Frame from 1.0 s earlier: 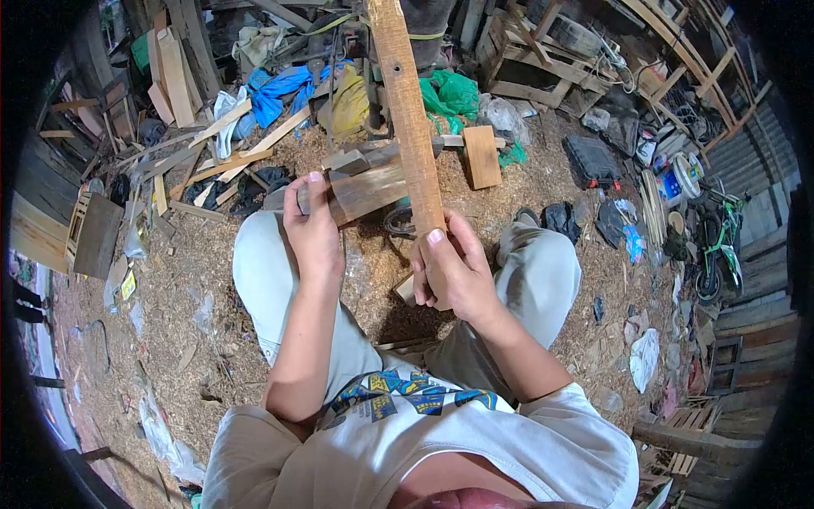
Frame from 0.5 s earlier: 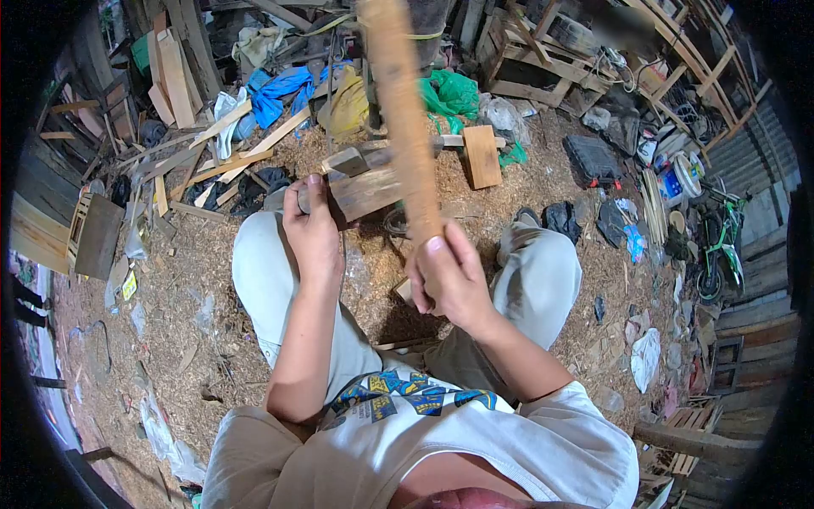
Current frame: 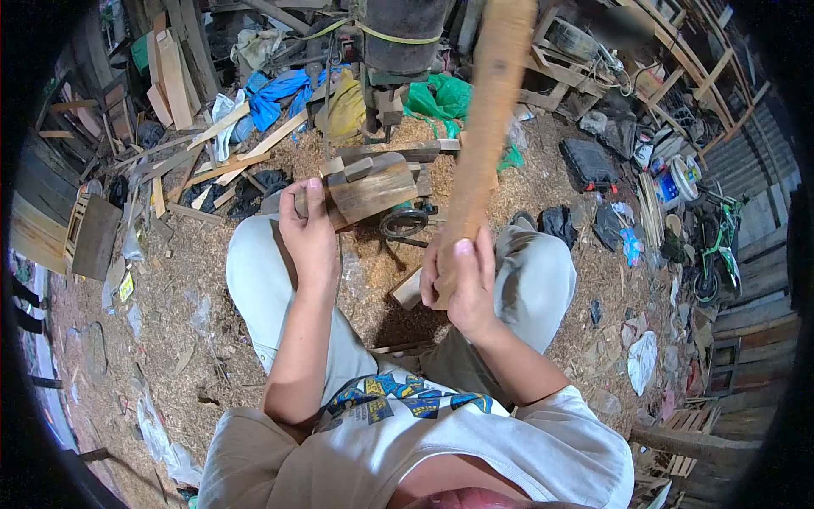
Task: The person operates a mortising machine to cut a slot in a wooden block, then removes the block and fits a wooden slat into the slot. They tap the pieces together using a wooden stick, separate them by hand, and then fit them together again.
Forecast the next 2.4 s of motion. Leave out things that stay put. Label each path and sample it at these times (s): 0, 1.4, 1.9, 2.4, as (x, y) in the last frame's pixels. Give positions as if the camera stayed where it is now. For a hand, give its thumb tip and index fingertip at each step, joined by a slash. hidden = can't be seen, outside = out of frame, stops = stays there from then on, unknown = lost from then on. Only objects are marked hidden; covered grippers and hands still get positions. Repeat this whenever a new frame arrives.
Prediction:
long light wooden slat: (485, 134) (433, 215) stops
dark weathered wooden block: (369, 190) (400, 246) (406, 239) (410, 233)
left hand: (312, 178)/(315, 184) (365, 223)/(370, 240) (373, 217)/(372, 232) (381, 209)/(374, 223)
right hand: (461, 237)/(435, 228) (439, 294)/(421, 294) (440, 299)/(428, 300) (441, 303)/(432, 302)

